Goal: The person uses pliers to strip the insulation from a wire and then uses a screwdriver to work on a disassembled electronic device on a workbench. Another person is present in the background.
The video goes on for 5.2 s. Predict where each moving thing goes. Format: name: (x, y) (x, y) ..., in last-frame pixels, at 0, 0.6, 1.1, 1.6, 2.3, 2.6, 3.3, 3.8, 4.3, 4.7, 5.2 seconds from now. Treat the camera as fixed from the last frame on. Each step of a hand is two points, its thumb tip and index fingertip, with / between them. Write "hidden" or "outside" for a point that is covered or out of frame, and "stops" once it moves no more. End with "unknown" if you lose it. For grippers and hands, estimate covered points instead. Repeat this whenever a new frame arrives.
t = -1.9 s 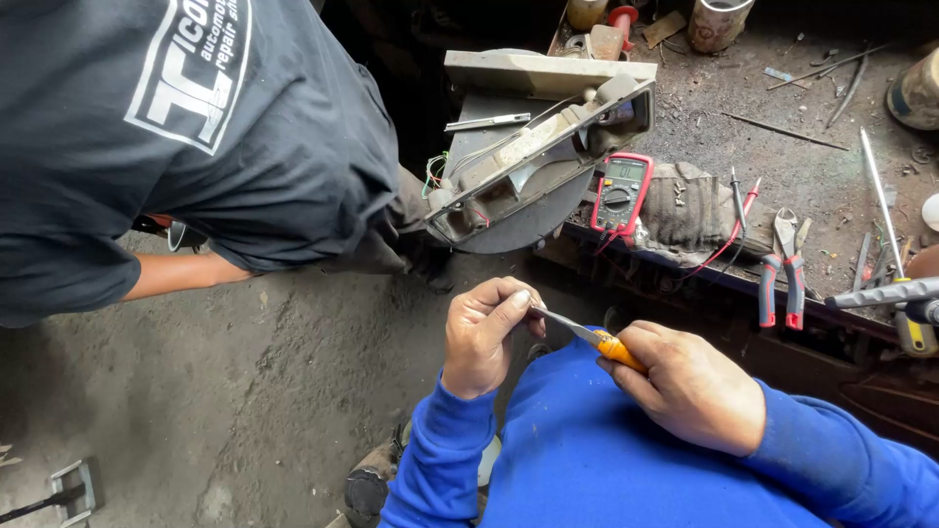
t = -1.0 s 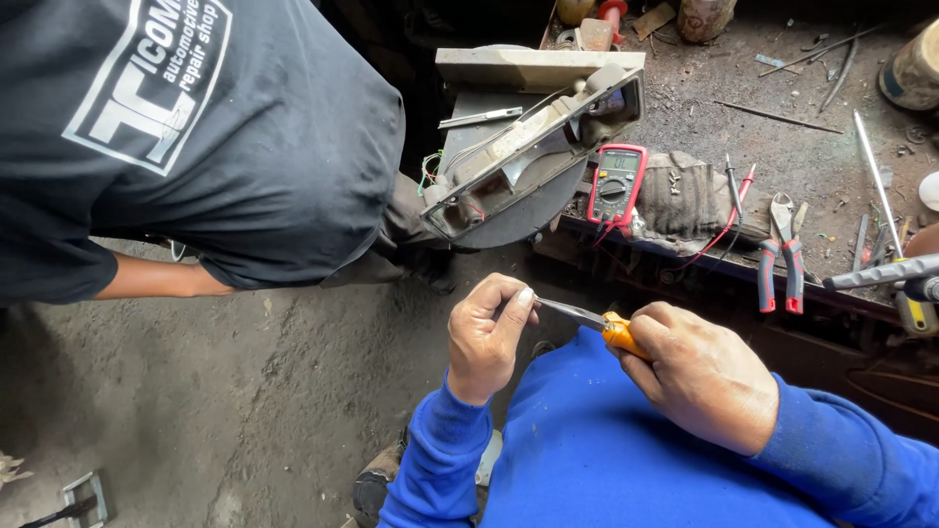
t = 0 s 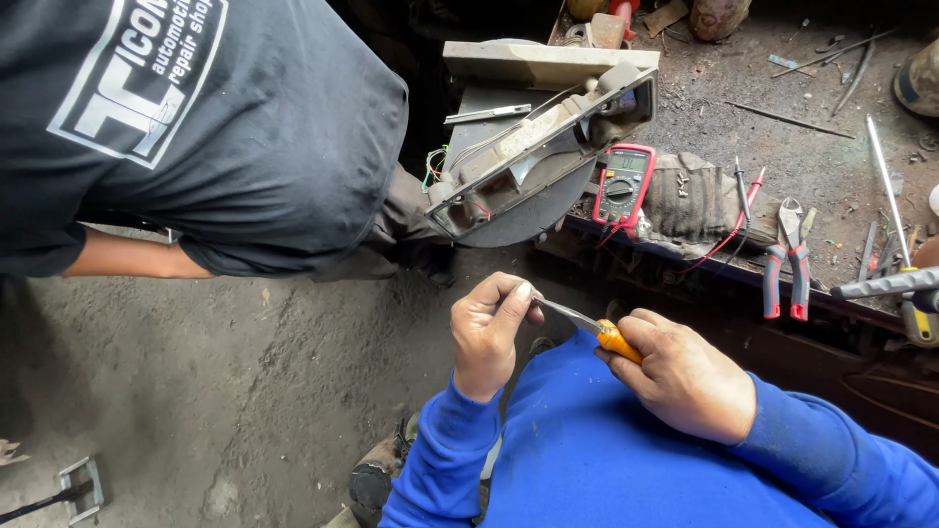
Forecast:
orange-handled needle-nose pliers: (606, 333) (607, 332) (607, 332) (607, 335) (606, 330) (607, 330) (606, 312) (612, 312) (610, 310) (609, 309) (610, 302)
tiny metal terminal: (534, 298) (534, 296) (533, 298) (532, 291) (537, 301) (536, 293) (532, 289) (536, 288) (536, 285) (532, 280) (534, 275)
left hand: (525, 286)/(538, 304) (524, 289)/(532, 308) (523, 291)/(534, 306) (522, 286)/(541, 302) (528, 291)/(540, 299) (526, 287)/(537, 295) (522, 287)/(530, 288) (525, 287)/(531, 287) (527, 285)/(531, 288) (521, 274)/(532, 280) (521, 275)/(528, 275)
right hand: (604, 357)/(631, 363) (603, 360)/(632, 365) (612, 357)/(633, 357) (603, 354)/(628, 363) (612, 354)/(631, 354) (607, 354)/(623, 357) (617, 332)/(632, 319) (619, 328)/(638, 324) (615, 328)/(640, 329) (612, 325)/(640, 328) (613, 329)/(622, 302)

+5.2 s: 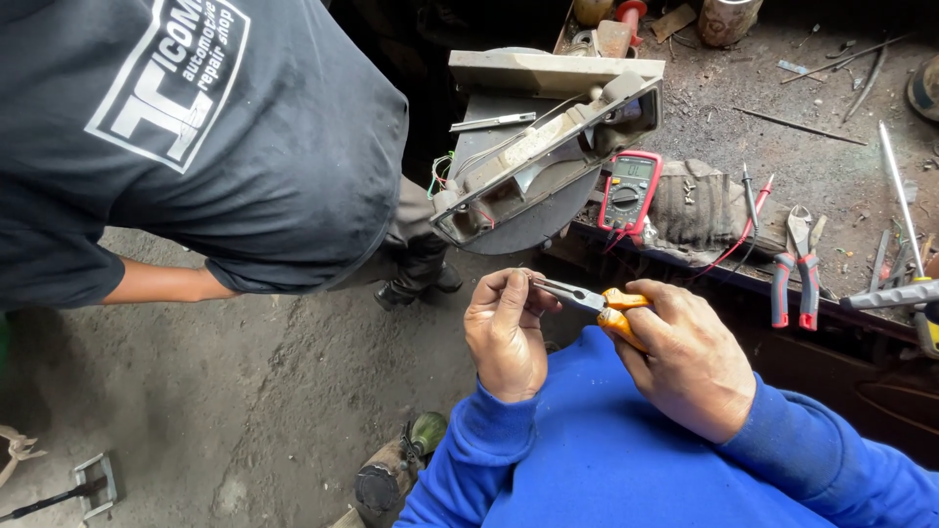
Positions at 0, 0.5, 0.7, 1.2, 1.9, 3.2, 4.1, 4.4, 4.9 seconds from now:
orange-handled needle-nose pliers: (606, 307) (606, 306) (606, 304) (603, 303) (603, 303) (527, 284) (547, 300) (553, 303) (558, 307)
tiny metal terminal: (531, 279) (527, 277) (528, 278) (528, 279) (515, 277) (523, 321) (464, 313) (469, 319) (474, 322)
left hand: (518, 278)/(525, 279) (523, 284)/(524, 281) (520, 283)/(523, 280) (520, 277)/(527, 281) (506, 278)/(516, 281) (511, 333)/(518, 332) (462, 325)/(464, 322) (469, 329)/(469, 326) (473, 333)/(472, 330)
right hand: (609, 333)/(618, 307) (616, 329)/(623, 310) (615, 329)/(626, 309) (622, 316)/(639, 320) (600, 330)/(625, 327) (531, 330)/(517, 309) (570, 308)/(577, 307) (580, 306)/(586, 308) (588, 306)/(593, 312)

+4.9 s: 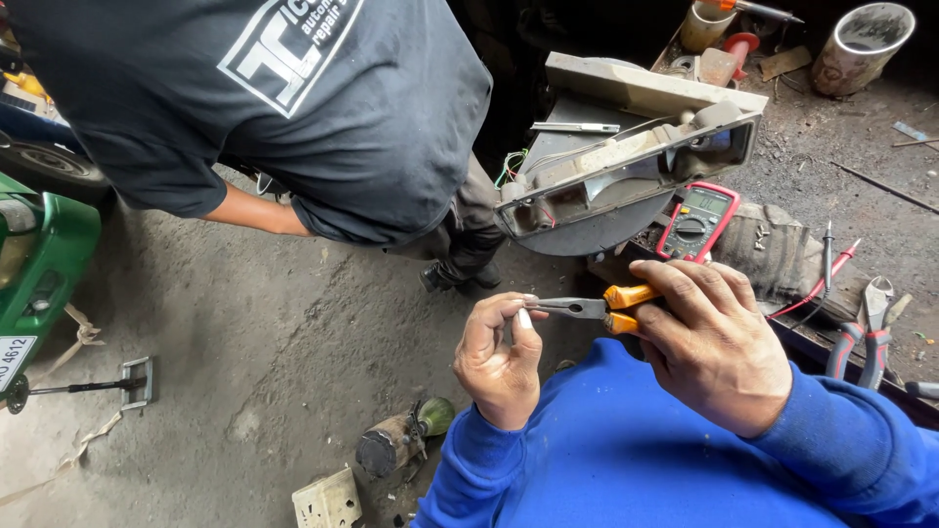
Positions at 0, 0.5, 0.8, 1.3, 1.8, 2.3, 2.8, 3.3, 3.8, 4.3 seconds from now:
orange-handled needle-nose pliers: (609, 309) (613, 313) (617, 318) (620, 325) (625, 328) (625, 337) stops
tiny metal terminal: (525, 304) (530, 307) (536, 317) (539, 317) (545, 322) (545, 323) (549, 323) (550, 316) (549, 316) (554, 325)
left hand: (522, 313)/(522, 310) (522, 317)/(526, 311) (523, 326)/(530, 320) (527, 324)/(540, 322) (531, 328)/(543, 327) (535, 327)/(547, 327) (541, 323)/(551, 326) (539, 323)/(550, 319) (538, 326)/(549, 322) (542, 334)/(550, 328)
right hand: (639, 316)/(643, 322) (654, 321)/(644, 323) (647, 322)/(660, 329) (649, 335)/(656, 340) (662, 334)/(662, 341) (655, 350)/(641, 341) (660, 369)/(642, 345) (645, 355)/(645, 350) (652, 355)/(648, 344) (653, 353)/(639, 333)

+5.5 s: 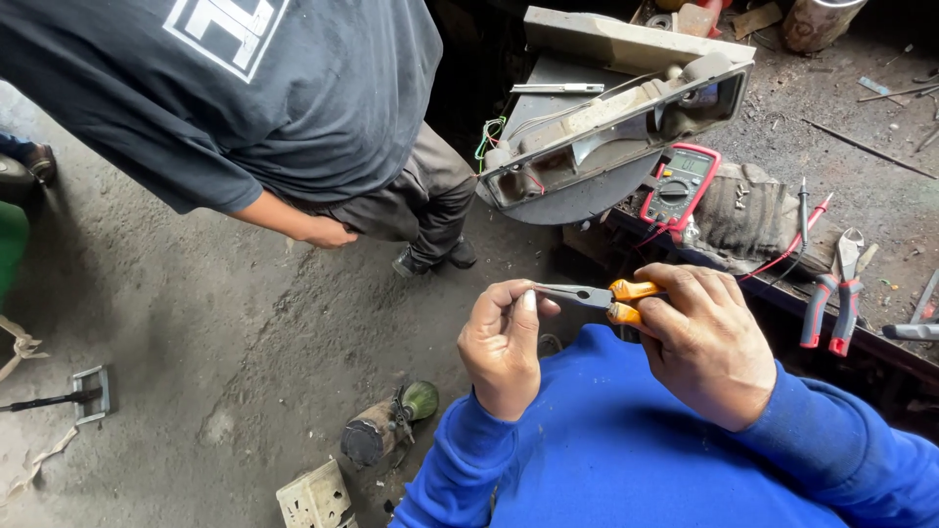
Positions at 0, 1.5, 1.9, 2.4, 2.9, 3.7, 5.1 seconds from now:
orange-handled needle-nose pliers: (613, 301) (812, 262) (805, 270) (795, 281) stops
slim silver utility knife: (558, 88) (558, 88) (558, 88) (541, 87) (558, 21) (632, 232) (653, 300)
left hand: (525, 296)/(535, 289) (504, 291)/(512, 289) (462, 296)/(472, 299) (454, 289)/(464, 288) (560, 232)/(563, 231) (592, 208)/(595, 208) (642, 279)/(646, 284)
right hand: (638, 310)/(639, 310) (770, 278)/(825, 270) (764, 221)/(779, 206) (564, 74)/(579, 77) (596, 50)/(593, 19) (626, 237)/(630, 217) (651, 290)/(655, 283)

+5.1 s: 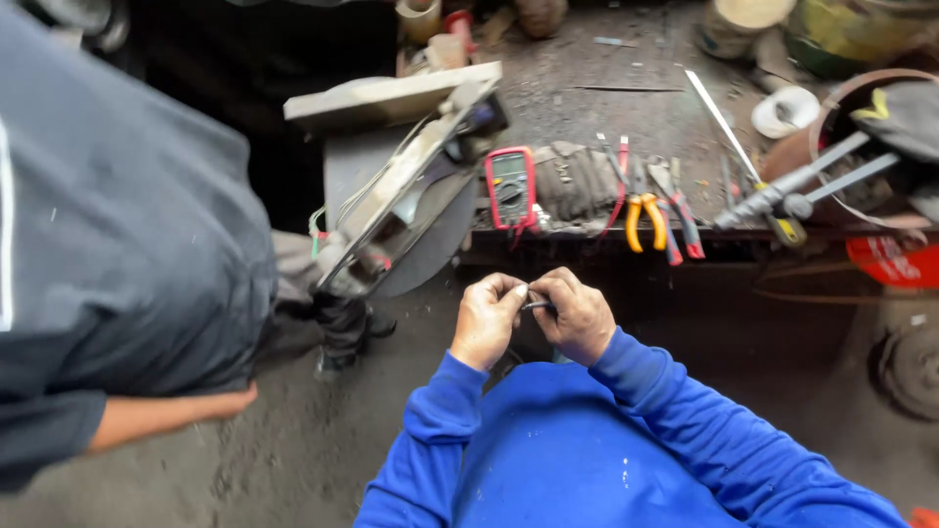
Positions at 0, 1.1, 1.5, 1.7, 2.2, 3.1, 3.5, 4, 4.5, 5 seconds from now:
orange-handled needle-nose pliers: (643, 204) (631, 226) (587, 308) (532, 338) (422, 384) (425, 362) (429, 345) (419, 315) stops
slim silver utility knife: (538, 305) (625, 238) (667, 206) (587, 244) (479, 291) (480, 270) (473, 265) (471, 275) (464, 273) (465, 268)
tiny metal terminal: hidden hidden (644, 231) (566, 269) (459, 318) (445, 293) (442, 281) (434, 260) stops
left hand: (522, 288)/(528, 290) (637, 257)/(634, 244) (591, 357)/(602, 326) (528, 391)/(536, 338) (418, 430)/(423, 393) (426, 416)/(436, 376) (432, 388)/(436, 373) (422, 328)/(423, 341) (413, 324)/(422, 345) (414, 325)/(421, 344)
right hand: (532, 297)/(532, 288) (792, 219)/(780, 232) (650, 223)/(633, 237) (571, 264)/(561, 271) (458, 317)/(455, 320) (451, 298)/(445, 290) (457, 292)/(449, 263) (483, 288)/(470, 275) (475, 285)/(449, 260) (470, 280)/(447, 259)

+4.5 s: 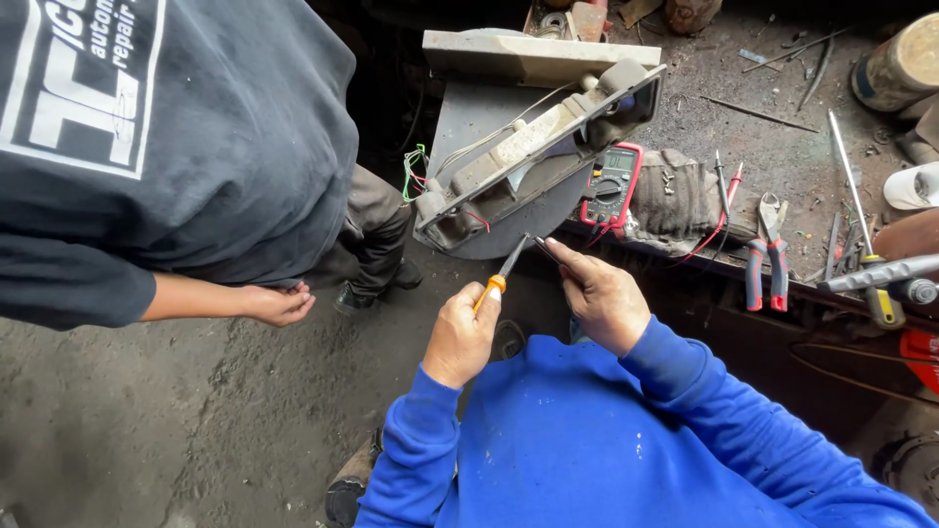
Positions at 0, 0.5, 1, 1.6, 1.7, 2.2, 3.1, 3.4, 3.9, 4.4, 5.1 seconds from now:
slim silver utility knife: (556, 258) (557, 254) (551, 255) (557, 253) (556, 252) (553, 248) (542, 244) (540, 241) (558, 251) (559, 251) (550, 249)

